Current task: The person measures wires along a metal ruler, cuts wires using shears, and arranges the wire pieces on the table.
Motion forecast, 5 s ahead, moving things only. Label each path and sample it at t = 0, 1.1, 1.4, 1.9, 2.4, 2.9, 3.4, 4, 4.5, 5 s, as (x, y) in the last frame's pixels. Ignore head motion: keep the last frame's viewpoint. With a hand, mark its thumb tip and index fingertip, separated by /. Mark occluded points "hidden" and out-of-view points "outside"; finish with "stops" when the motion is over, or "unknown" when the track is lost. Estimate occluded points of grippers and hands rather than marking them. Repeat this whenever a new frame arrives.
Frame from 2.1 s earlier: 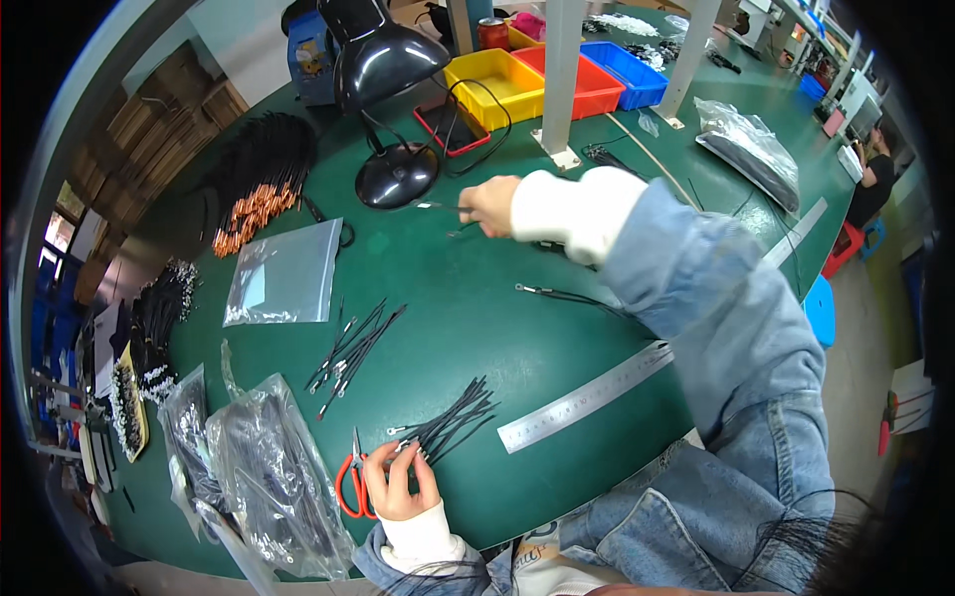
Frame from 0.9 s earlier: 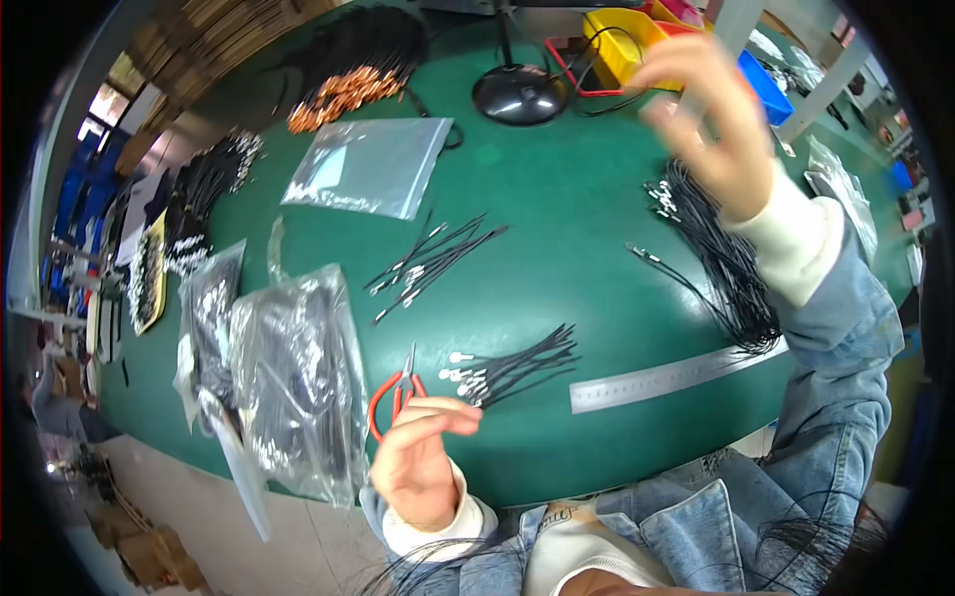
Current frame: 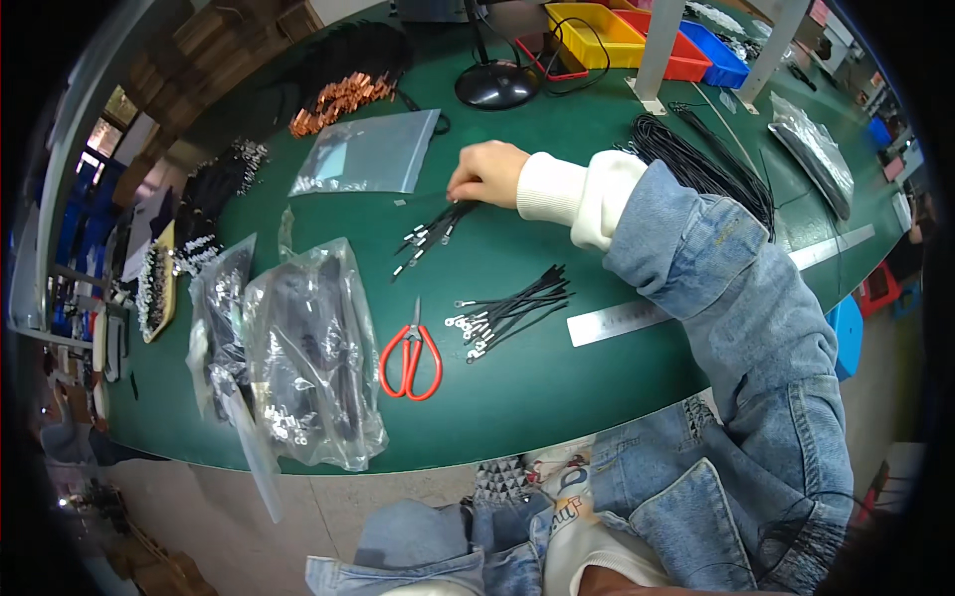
short black wire with ring terminal: (440, 223) (600, 344) (601, 343) (607, 344) (527, 334) stops
short black wire with ring terminal: hidden hidden hidden hidden hidden (449, 205) (518, 143) (619, 327) (606, 338) (611, 338)
short black wire with ring terminal: hidden hidden hidden hidden hidden (452, 206) (529, 147) (626, 322) (613, 337) (672, 316)
right hand: (454, 198)/(454, 195) (624, 342)/(615, 333) (632, 341)/(624, 330) (606, 423)/(594, 352) (548, 263)/(515, 236) (467, 191)/(465, 185) (528, 154)/(525, 156) (638, 324)/(634, 316) (615, 343)/(613, 332) (665, 332)/(660, 319)

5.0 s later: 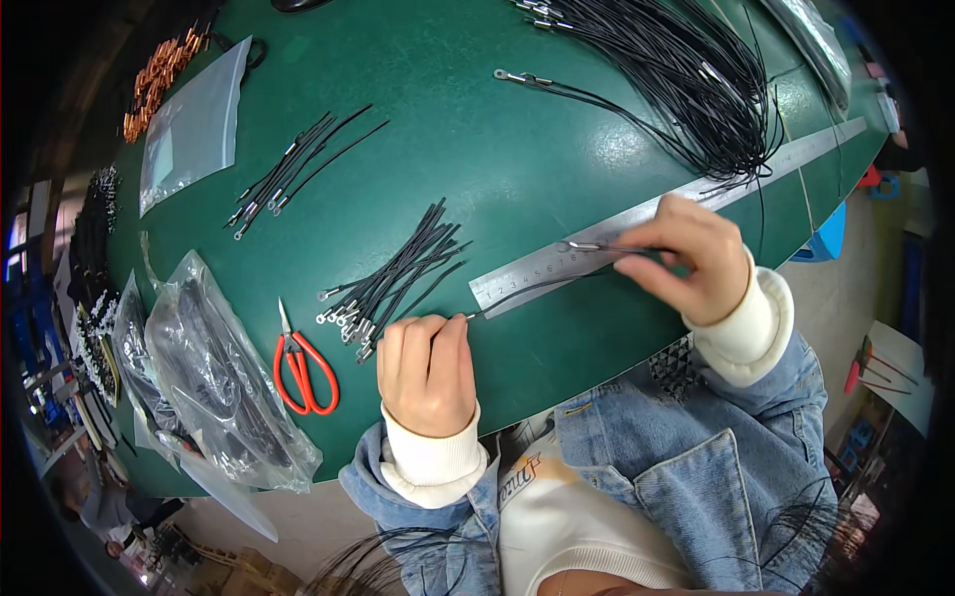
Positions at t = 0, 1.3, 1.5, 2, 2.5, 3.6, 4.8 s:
short black wire with ring terminal: (540, 286) (528, 274) (528, 272) (455, 261) stops
short black wire with ring terminal: (630, 249) (627, 338) (576, 319) (538, 301) (537, 301) (395, 289) hidden
left hand: (457, 330)/(459, 320) (454, 326)/(451, 316) (457, 323)/(450, 304) (467, 341)/(473, 318) (474, 339)/(473, 313) (398, 334)/(376, 313) (521, 355)/(522, 334)
right hand: (620, 273)/(612, 255) (589, 343)/(576, 312) (577, 333)/(573, 316) (546, 305)/(541, 291) (546, 362)/(515, 324) (385, 182)/(342, 160) (570, 354)/(556, 344)

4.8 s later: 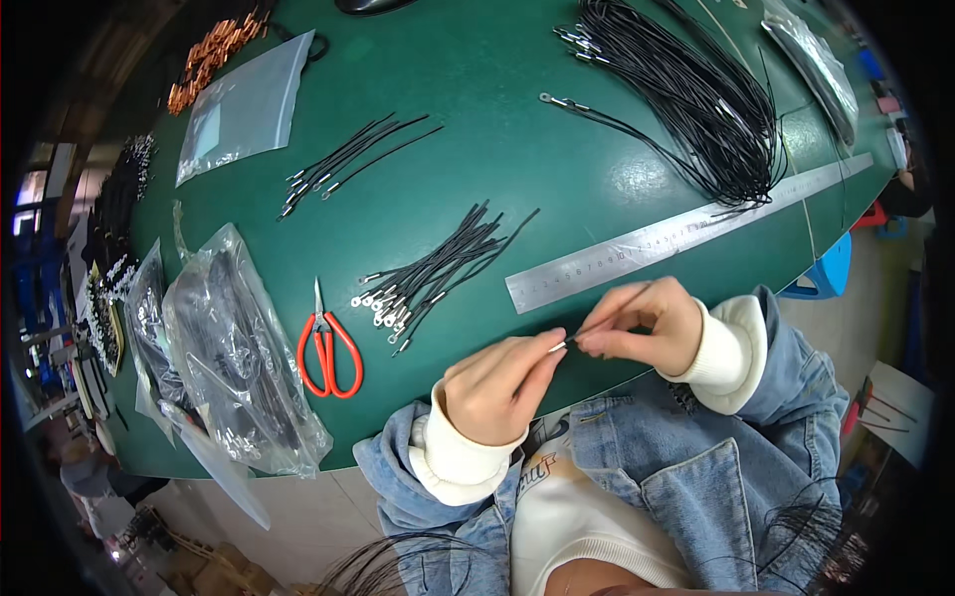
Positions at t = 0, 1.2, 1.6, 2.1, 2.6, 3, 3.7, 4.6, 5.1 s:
short black wire with ring terminal: (600, 322) (559, 299) (559, 297) (566, 291) (418, 278) (417, 246) stops
short black wire with ring terminal: hidden hidden hidden hidden hidden (342, 154) (557, 286) (564, 293) (560, 294)
short black wire with ring terminal: hidden hidden hidden hidden hidden (345, 156) (565, 284) (595, 366) (578, 356)
left hand: (544, 351)/(548, 330) (494, 323)/(501, 311) (494, 323)/(502, 311) (500, 320)/(506, 307) (398, 320)/(391, 306) (394, 340)/(378, 322) (483, 335)/(482, 305) (500, 318)/(506, 308) (497, 319)/(502, 308)
right hand: (591, 351)/(577, 343) (564, 388)/(534, 320) (570, 381)/(545, 298) (589, 371)/(555, 293) (412, 148)/(383, 121) (357, 141)/(360, 128) (578, 285)/(571, 275) (598, 362)/(599, 348) (583, 359)/(586, 347)

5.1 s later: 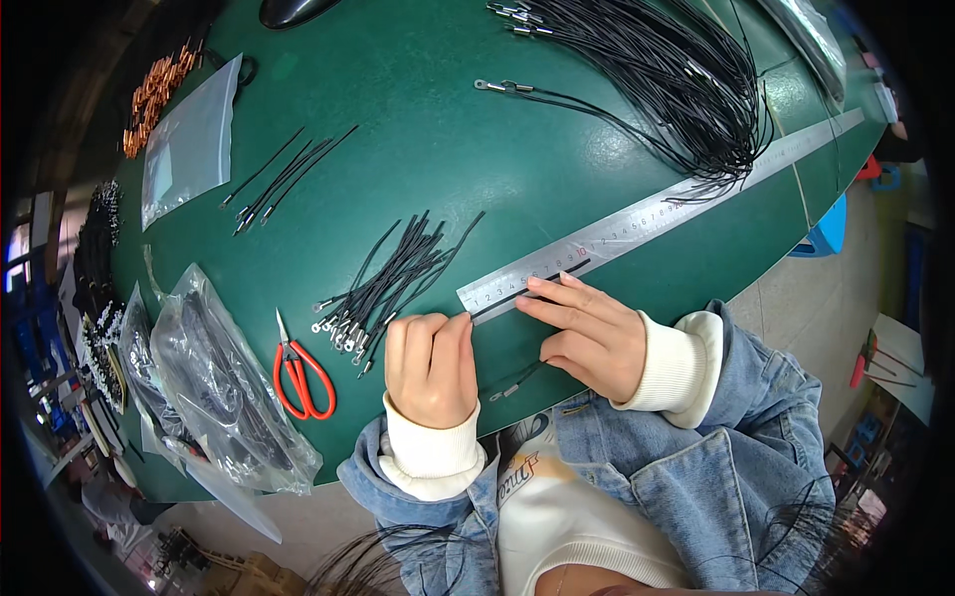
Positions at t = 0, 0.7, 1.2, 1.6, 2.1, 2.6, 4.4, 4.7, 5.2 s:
short black wire with ring terminal: (527, 292) (440, 265) (440, 265) (440, 265) hidden hidden hidden hidden hidden
short black wire with ring terminal: (549, 358) (520, 301) (532, 294) (530, 293) (380, 284) (346, 251) stops
short black wire with ring terminal: hidden hidden hidden hidden hidden (298, 177) (534, 303) (535, 297) (526, 305)
pair of short black wires with ring terminals: hidden hidden hidden hidden hidden (299, 179) (589, 222) (540, 261) (528, 270)
left hand: (460, 327)/(462, 318) (463, 337)/(464, 319) (462, 341)/(461, 320) (458, 337)/(460, 321) (356, 346)/(346, 331) (394, 344)/(383, 330) (464, 328)/(468, 310) (466, 325)/(467, 304) (451, 337)/(454, 327)
right hand: (556, 358)/(556, 349) (524, 302)/(522, 293) (533, 382)/(489, 319) (546, 380)/(507, 302) (525, 266)/(451, 213) (310, 173)/(310, 158) (624, 249)/(611, 241) (593, 248)/(576, 240) (556, 370)/(521, 348)

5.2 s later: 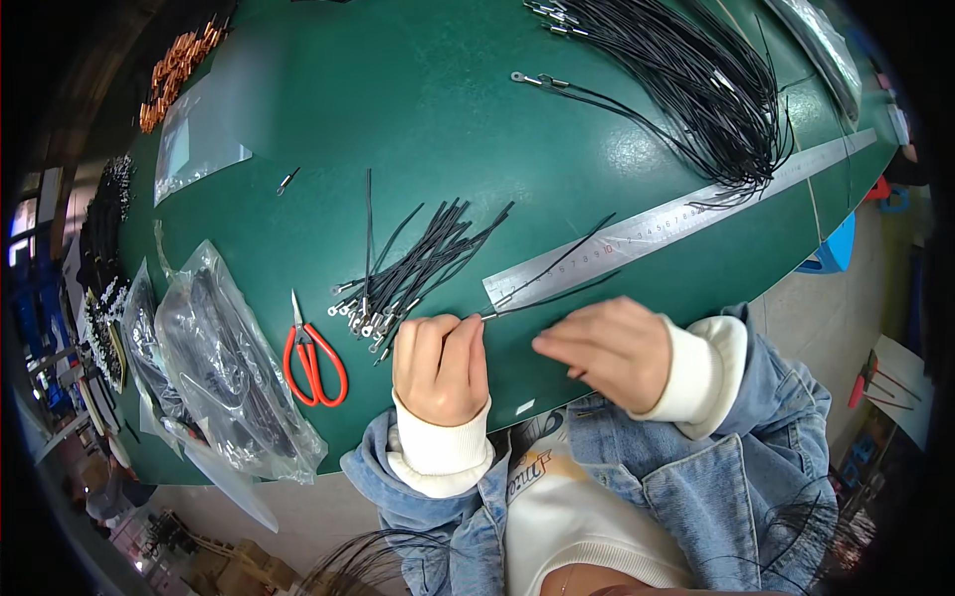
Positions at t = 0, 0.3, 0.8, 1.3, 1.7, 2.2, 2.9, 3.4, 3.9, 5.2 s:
short black wire with ring terminal: (549, 299) (555, 292) (529, 299) (519, 295) (529, 278) (553, 281) (553, 287) (366, 300) hidden hidden
pair of short black wires with ring terminals: (552, 265) (553, 260) (541, 260) (507, 274) (516, 265) (535, 249) (535, 249) (535, 252) (541, 294) (547, 286)
left hand: (470, 328)/(475, 318) (472, 321)/(477, 313) (470, 324)/(471, 320) (465, 328)/(465, 306) (489, 338)/(481, 304) (481, 346)/(480, 313) (484, 328)/(484, 313) (357, 348)/(346, 341) (464, 352)/(461, 323) (480, 332)/(478, 311)
right hand: (575, 366)/(544, 342) (568, 361)/(535, 323) (543, 319)/(532, 298) (519, 298)/(522, 288) (555, 258)/(531, 233) (545, 374)/(510, 312) (580, 362)/(555, 297) (580, 243)/(575, 231) (579, 283)/(584, 271) (591, 277)/(592, 270)

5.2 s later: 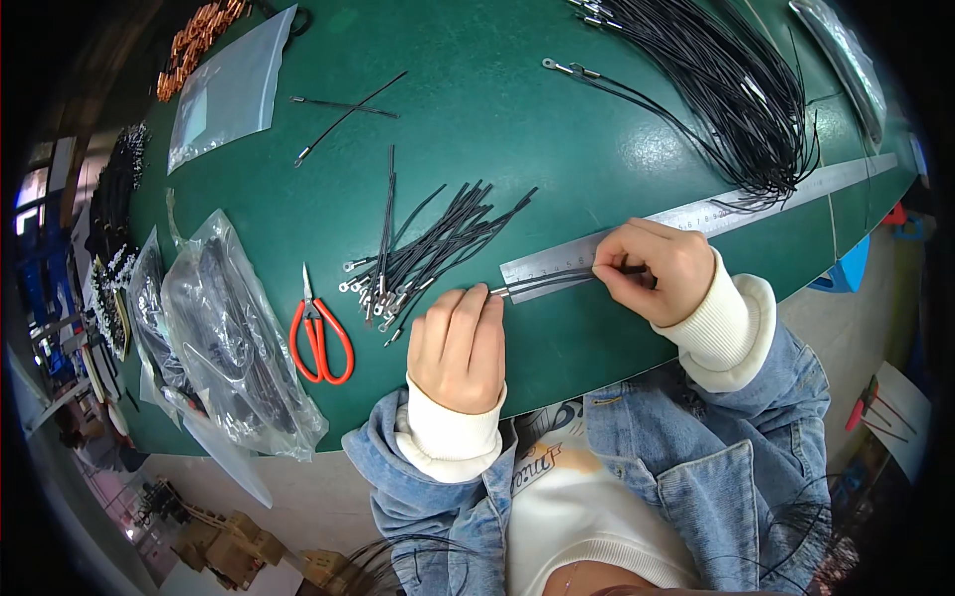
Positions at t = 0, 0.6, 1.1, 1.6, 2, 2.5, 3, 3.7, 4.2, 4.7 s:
pair of short black wires with ring terminals: (563, 277) (566, 278) (570, 272) (561, 274) (572, 274) (430, 252) hidden hidden hidden hidden
pair of short black wires with ring terminals: (354, 107) (354, 107) (354, 107) (354, 107) (354, 107) (354, 107) (363, 110) (428, 97) (549, 281) (560, 271)
left hand: (491, 318)/(492, 296) (498, 316)/(505, 295) (496, 312)/(502, 295) (493, 311)/(500, 294) (506, 320)/(513, 296) (421, 322)/(424, 307) (420, 336)/(416, 315) (457, 342)/(456, 326) (472, 328)/(467, 304) (488, 308)/(494, 297)
right hand: (607, 272)/(609, 264) (610, 265)/(612, 259) (574, 374)/(554, 307) unknown

